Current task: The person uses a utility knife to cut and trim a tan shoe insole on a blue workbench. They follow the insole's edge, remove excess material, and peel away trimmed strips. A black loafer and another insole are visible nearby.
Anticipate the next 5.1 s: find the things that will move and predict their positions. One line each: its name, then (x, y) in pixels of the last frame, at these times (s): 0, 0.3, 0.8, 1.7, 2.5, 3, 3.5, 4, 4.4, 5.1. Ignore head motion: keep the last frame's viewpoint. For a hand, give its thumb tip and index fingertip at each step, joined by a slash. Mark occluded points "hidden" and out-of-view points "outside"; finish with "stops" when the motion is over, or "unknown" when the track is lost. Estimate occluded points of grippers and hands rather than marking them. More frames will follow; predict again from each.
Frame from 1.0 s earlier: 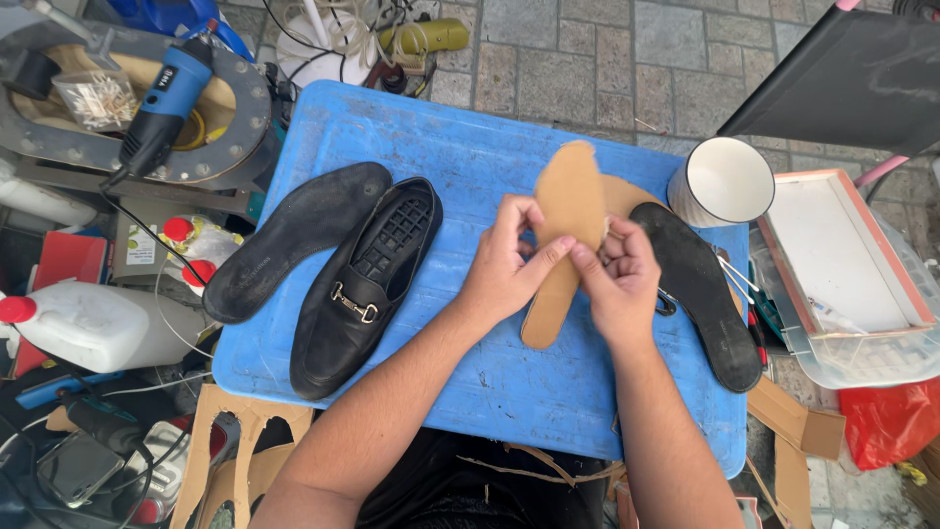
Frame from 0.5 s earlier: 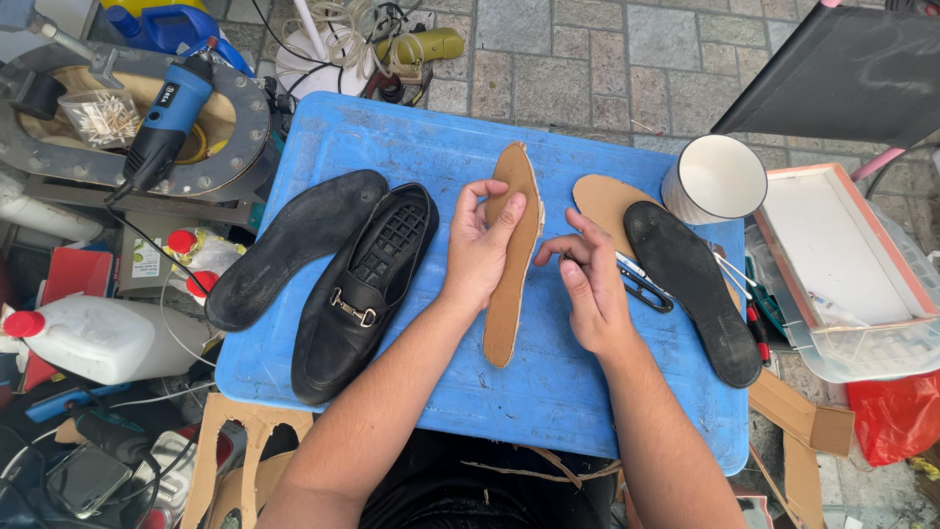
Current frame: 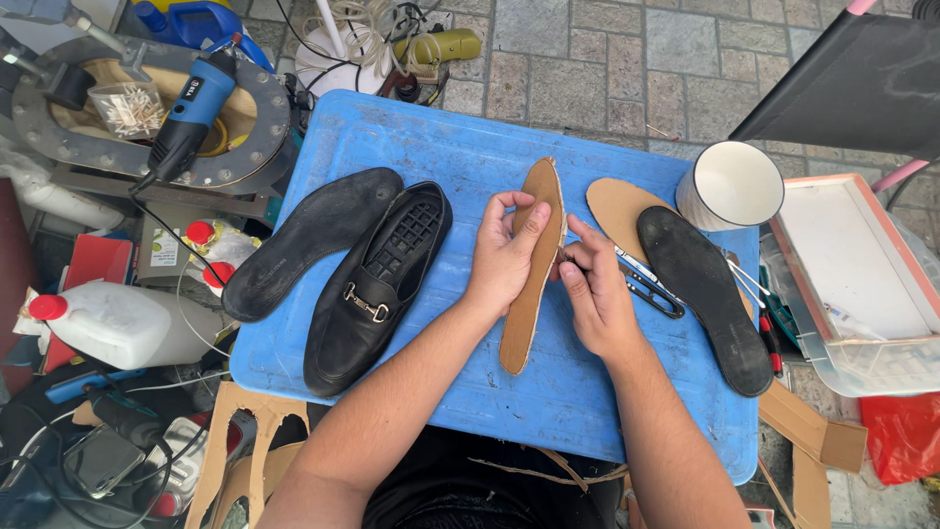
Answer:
tan cardboard insole: (533, 264) (533, 265) (544, 264) (543, 263) (539, 265) (571, 292) (528, 294) (531, 292) (528, 294) (517, 295)
small metal nail clipper: (566, 254) (567, 251) (581, 240) (585, 246) (581, 252) (634, 224) (600, 247) (603, 251) (603, 257) (597, 260)
left hand: (543, 209)/(532, 202) (547, 212)/(534, 204) (555, 218)/(540, 207) (563, 227)/(543, 211) (556, 227)/(538, 211) (602, 274)/(575, 232) (561, 244)/(565, 232) (564, 248)/(564, 224) (566, 262)/(569, 230) (559, 270)/(572, 243)
right hand: (563, 268)/(573, 221) (566, 261)/(573, 221) (576, 256)/(583, 230) (579, 261)/(582, 237) (572, 264)/(583, 224) (631, 239)/(634, 225) (600, 258)/(593, 220) (602, 261)/(603, 220) (601, 264)/(599, 237) (598, 277)/(585, 241)

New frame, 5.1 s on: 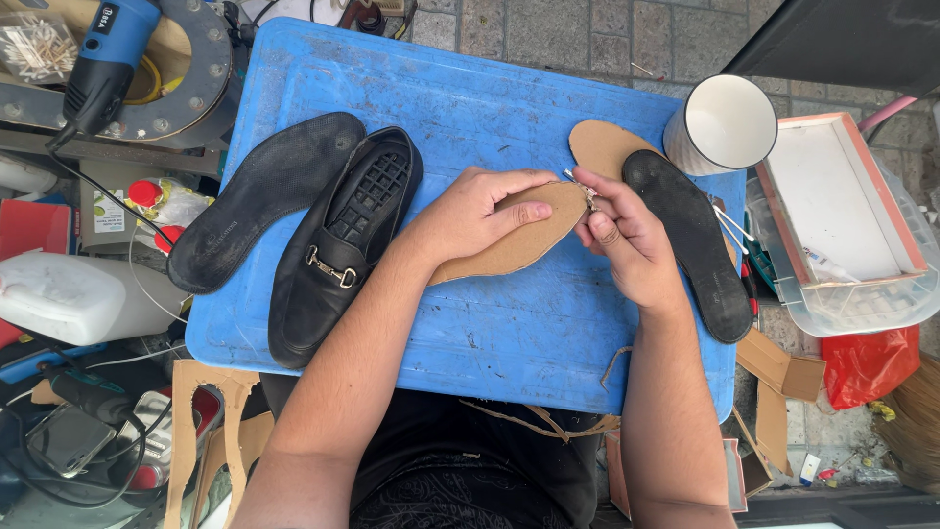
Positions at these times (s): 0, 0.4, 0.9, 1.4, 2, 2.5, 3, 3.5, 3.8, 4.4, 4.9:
tan cardboard insole: (502, 241) (503, 245) (502, 247) (504, 252) (528, 215) (551, 195) (524, 114) (474, 112) (501, 121) (519, 134) (545, 132)
small metal nail clipper: (590, 200) (593, 210) (592, 217) (597, 218) (636, 208) (662, 203) (571, 201) (624, 187) (566, 200) (567, 204) (581, 193)
left hand: (549, 212)/(563, 181) (548, 225)/(557, 190) (549, 229)/(551, 203) (553, 237)/(556, 209) (572, 185)/(568, 179) (593, 185)/(587, 148) (543, 165)/(505, 134) (517, 153)/(491, 139) (528, 153)/(504, 144) (536, 161)/(508, 163) (558, 175)/(528, 170)
right hand: (592, 218)/(577, 178) (591, 220)/(577, 199) (595, 232)/(578, 200) (594, 224)/(583, 209) (632, 213)/(624, 189) (659, 202)/(657, 182) (573, 205)/(570, 185) (617, 188)/(612, 166) (558, 218)/(560, 169) (561, 215)/(564, 175) (576, 208)/(580, 165)

